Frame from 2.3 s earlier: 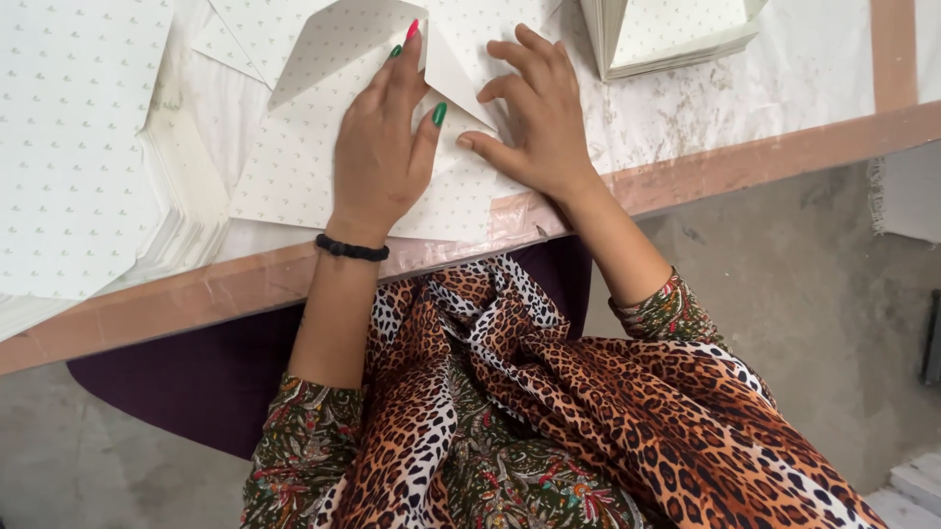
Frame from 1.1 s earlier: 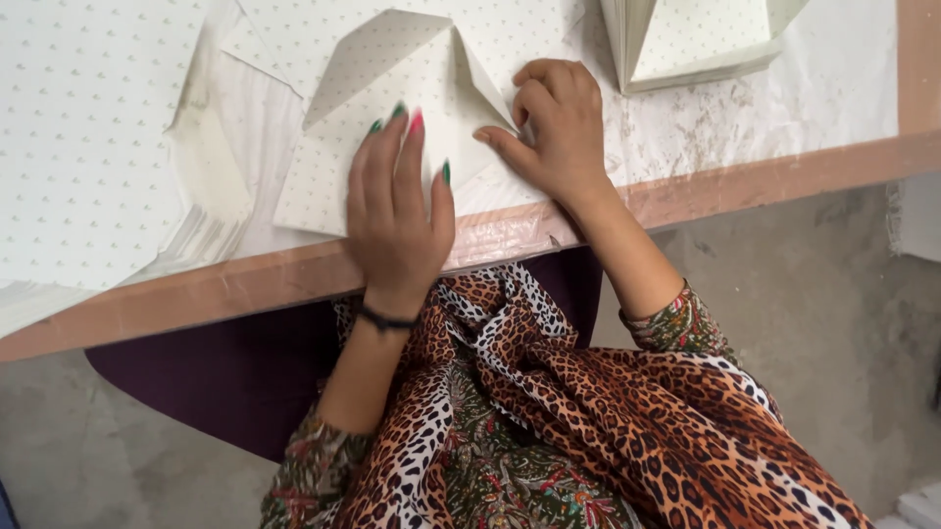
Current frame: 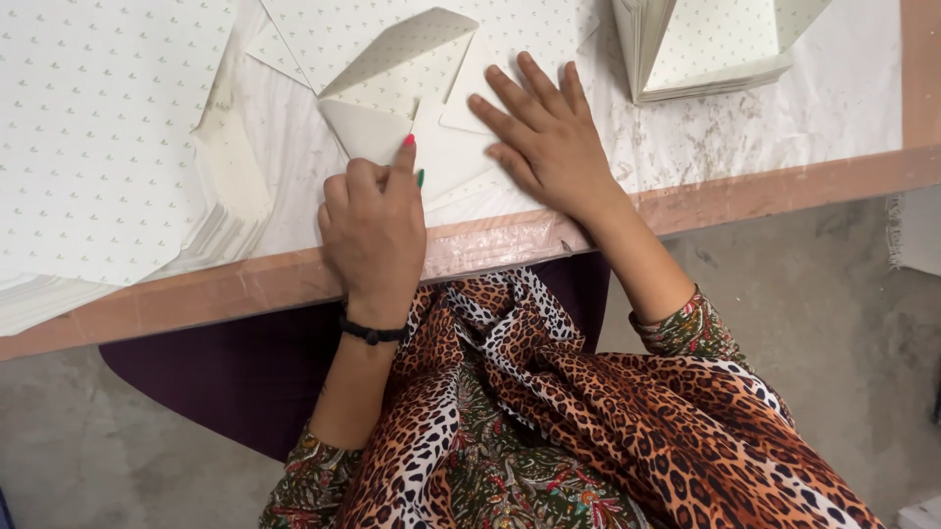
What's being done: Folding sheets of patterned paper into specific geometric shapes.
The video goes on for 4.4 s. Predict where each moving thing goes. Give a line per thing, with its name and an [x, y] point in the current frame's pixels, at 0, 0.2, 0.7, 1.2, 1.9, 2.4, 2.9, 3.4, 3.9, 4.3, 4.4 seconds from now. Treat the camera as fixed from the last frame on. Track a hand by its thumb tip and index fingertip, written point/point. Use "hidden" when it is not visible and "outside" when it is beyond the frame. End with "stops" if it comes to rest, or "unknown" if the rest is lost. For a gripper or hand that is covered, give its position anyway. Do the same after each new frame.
white patterned paper envelope sheet: [423, 110] [424, 106] [434, 122] [433, 116] [423, 107] [422, 108] [440, 111] [473, 67] [454, 96] [441, 109] [438, 112]
left hand: [414, 181]/[404, 143] [416, 166]/[408, 142] [435, 150]/[381, 68] [423, 143]/[405, 106] [388, 129]/[295, 64] [384, 121]/[302, 56] [365, 163]/[350, 121] [457, 182]/[423, 117] [395, 129]/[363, 66] [360, 120]/[337, 63] [340, 110]/[307, 60]
right hand: [483, 152]/[472, 96] [480, 156]/[469, 101] [479, 159]/[471, 101] [475, 153]/[459, 102] [516, 110]/[548, 51] [514, 112]/[525, 71] [478, 191]/[492, 108] [588, 147]/[667, 47] [564, 131]/[584, 68] [518, 133]/[506, 88] [517, 143]/[517, 119]

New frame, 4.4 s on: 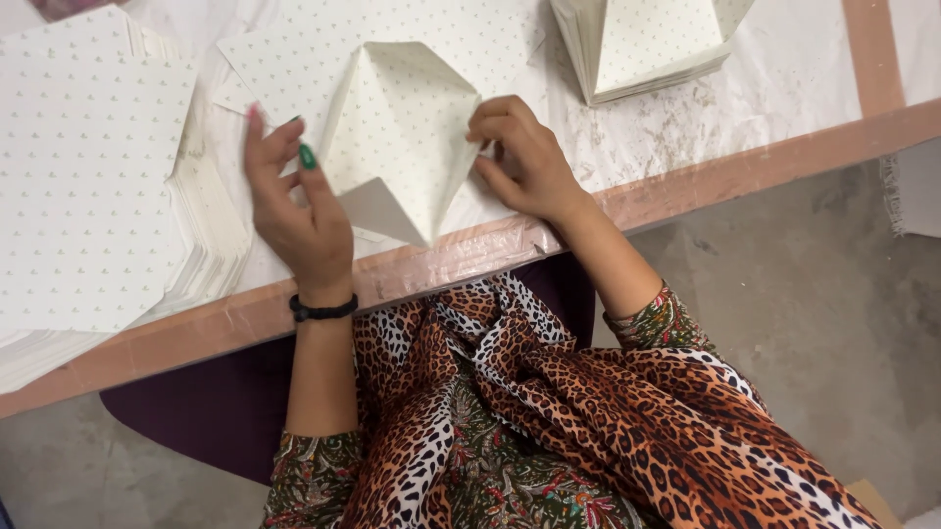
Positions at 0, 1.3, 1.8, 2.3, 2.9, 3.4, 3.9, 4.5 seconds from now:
white patterned paper envelope sheet: [400, 140] [680, 26] [663, 26] [660, 12] [665, 27] stops
white patterned paper envelope sheet: [331, 51] [331, 51] [331, 51] [331, 51] [331, 51] [368, 114] [349, 100] [418, 229]
left hand: [305, 153]/[267, 112] [287, 162]/[253, 125] [288, 159]/[259, 124] [290, 160]/[261, 123] [289, 151]/[257, 114] [338, 163]/[272, 123] [311, 164]/[259, 127] [458, 350]/[423, 308]
right hand: [479, 157]/[473, 135] [759, 70]/[749, 59] [717, 54]/[722, 39] [560, 80]/[605, 5] [455, 139]/[464, 73] [487, 108]/[499, 85] [480, 112]/[488, 70] [563, 199]/[560, 169]

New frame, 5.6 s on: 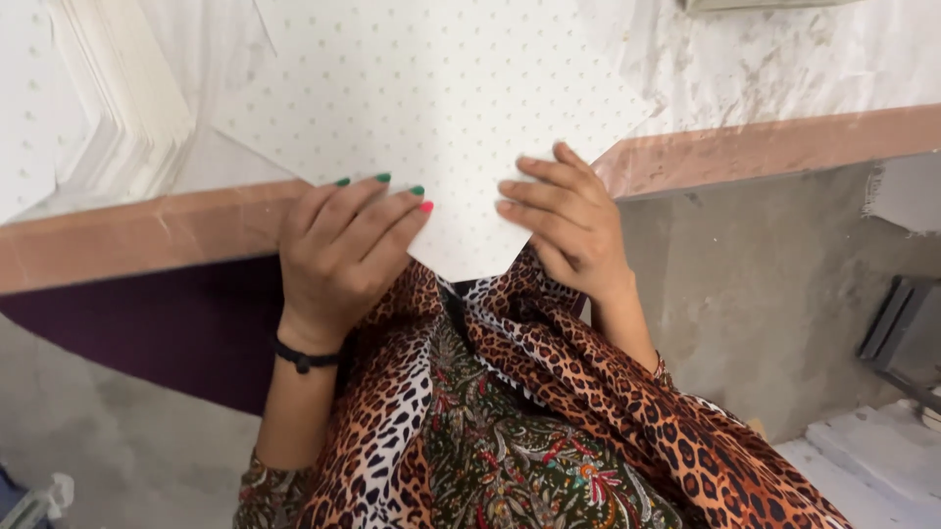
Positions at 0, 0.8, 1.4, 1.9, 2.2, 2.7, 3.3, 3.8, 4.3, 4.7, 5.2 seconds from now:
white patterned paper envelope sheet: [441, 100] [446, 86] [444, 80] [432, 65] [438, 82] [446, 79] [441, 78] [444, 82] [435, 85] [432, 78] [445, 87]
left hand: [415, 217]/[424, 204] [433, 198]/[416, 195] [415, 151]/[382, 95] [389, 98]/[368, 54] [380, 100]/[366, 61] [407, 223]/[409, 180] [420, 149]/[362, 68] [414, 168]/[446, 145] [445, 181]/[421, 137] [439, 181]/[412, 111] [431, 180]/[404, 104]
right hand: [536, 221]/[503, 205] [511, 193]/[522, 177] [510, 159]/[540, 154] [506, 97]/[537, 123] [499, 98]/[528, 124] [522, 220]/[516, 182] [500, 135]/[525, 110] [499, 142]/[515, 133] [435, 247]/[473, 174] [441, 253]/[475, 169] [481, 236]/[533, 165]

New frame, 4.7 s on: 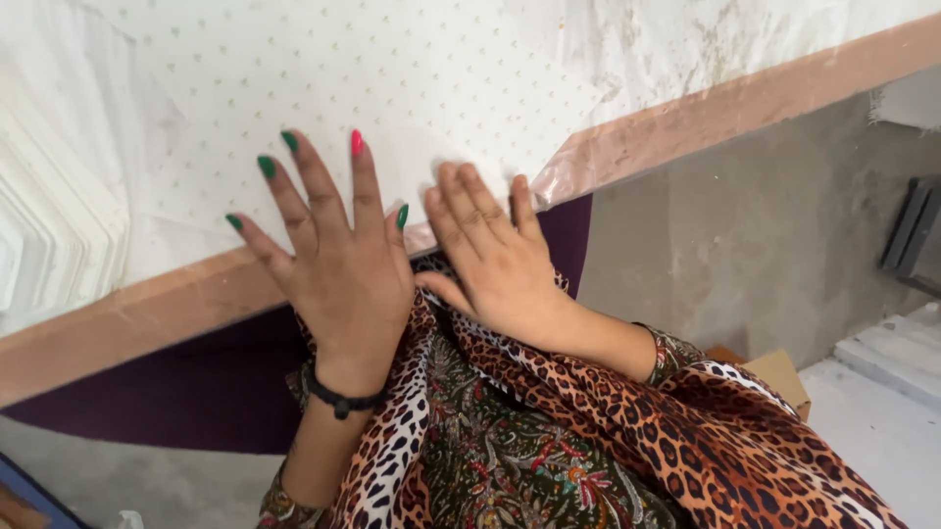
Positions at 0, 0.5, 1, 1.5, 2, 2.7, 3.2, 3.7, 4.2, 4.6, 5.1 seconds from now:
white patterned paper envelope sheet: [368, 103] [383, 106] [378, 109] [399, 100] [388, 92] [424, 145] [442, 123] [440, 121] [418, 111] stops
left hand: [401, 205]/[356, 139] [392, 205]/[344, 136] [379, 237]/[363, 198] [339, 243]/[364, 244] [372, 242]/[346, 217] [375, 263]/[270, 231] [413, 276]/[397, 252] [408, 261]/[393, 246] [385, 197]/[346, 186] [422, 210]/[353, 171] [394, 211]/[314, 147]
right hand: [419, 278]/[437, 186] [458, 250]/[498, 169] [528, 230]/[535, 186] [472, 282]/[481, 279] [482, 225]/[483, 214] [474, 293]/[451, 269] [486, 268]/[465, 231] [483, 252]/[477, 233] [461, 205]/[495, 184] [454, 211]/[483, 182] [450, 220]/[501, 143]

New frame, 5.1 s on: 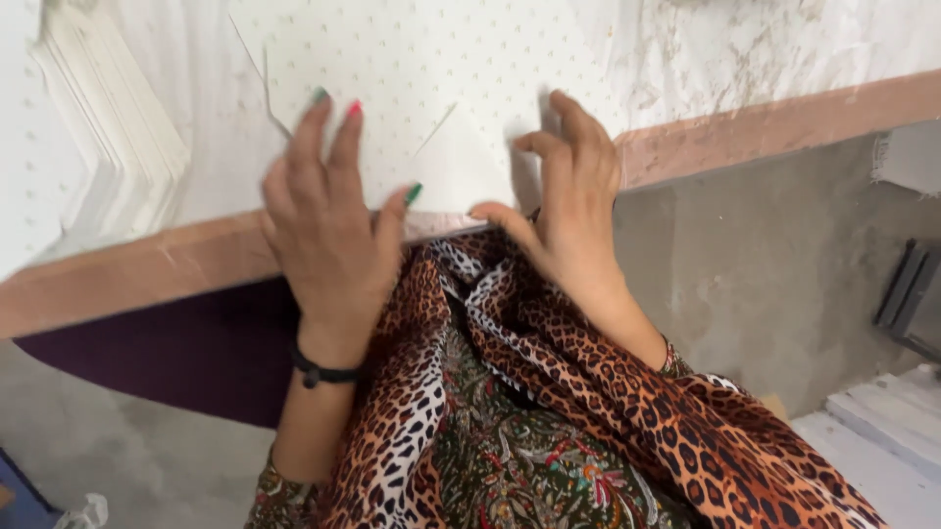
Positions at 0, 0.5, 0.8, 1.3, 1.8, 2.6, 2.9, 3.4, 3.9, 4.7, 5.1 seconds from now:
white patterned paper envelope sheet: [448, 96] [449, 89] [449, 68] [417, 141] [423, 149] [422, 129] [421, 126] [415, 122] [412, 116] [410, 143] [425, 129]
left hand: [418, 192]/[355, 119] [401, 185]/[356, 121] [481, 207]/[432, 139] [336, 296]/[359, 322] [331, 293]/[321, 278] [368, 249]/[381, 237] [379, 227]/[371, 221] [381, 193]/[351, 173] [464, 258]/[446, 215] [395, 252]/[388, 224] [411, 266]/[340, 222]
right hand: [470, 207]/[526, 137] [499, 197]/[528, 126] [590, 199]/[608, 172] [575, 199]/[622, 148] [524, 241]/[505, 228] [494, 248]/[489, 208] [500, 222]/[498, 199] [492, 199]/[516, 190] [494, 203]/[520, 192] [498, 219]/[526, 175] [517, 216]/[518, 202]

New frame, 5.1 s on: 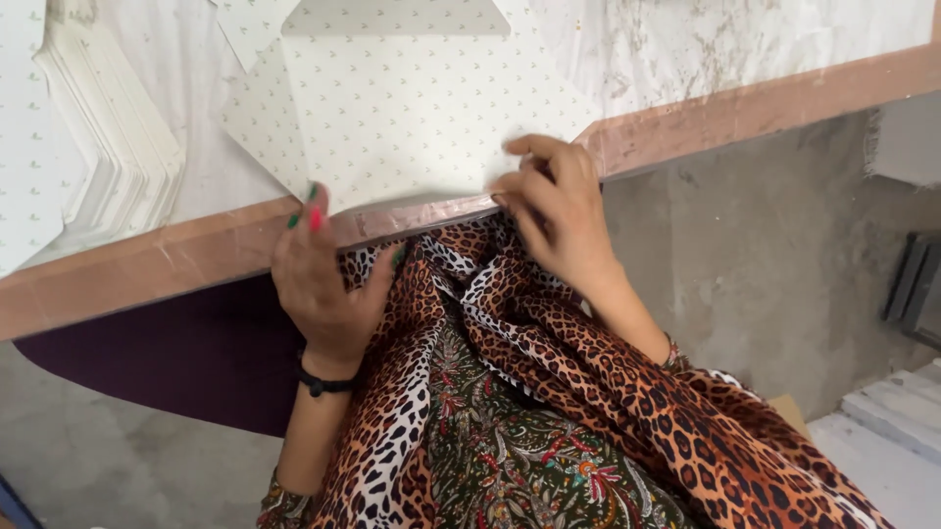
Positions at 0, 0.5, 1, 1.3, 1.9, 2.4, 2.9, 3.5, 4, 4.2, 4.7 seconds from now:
white patterned paper envelope sheet: [412, 115] [417, 133] [418, 152] [434, 130] [430, 128] [431, 125] [430, 117] [433, 114] [429, 121] [435, 115] [430, 90]
left hand: [404, 248]/[333, 203] [292, 166]/[278, 152] [445, 294]/[454, 282] [414, 253]/[411, 246] [412, 257]/[400, 241] [408, 251]/[393, 232] [412, 220]/[383, 211] [471, 251]/[466, 214] [450, 247]/[455, 216] [433, 242]/[434, 218] [258, 163]/[259, 117]
right hand: [504, 198]/[504, 183] [460, 293]/[433, 286] [557, 215]/[518, 206] [514, 244]/[500, 225] [502, 238]/[492, 218] [497, 238]/[490, 215] [488, 206]/[501, 200] [482, 198]/[505, 194] [470, 241]/[471, 208] [495, 235]/[504, 204] [490, 220]/[508, 175]

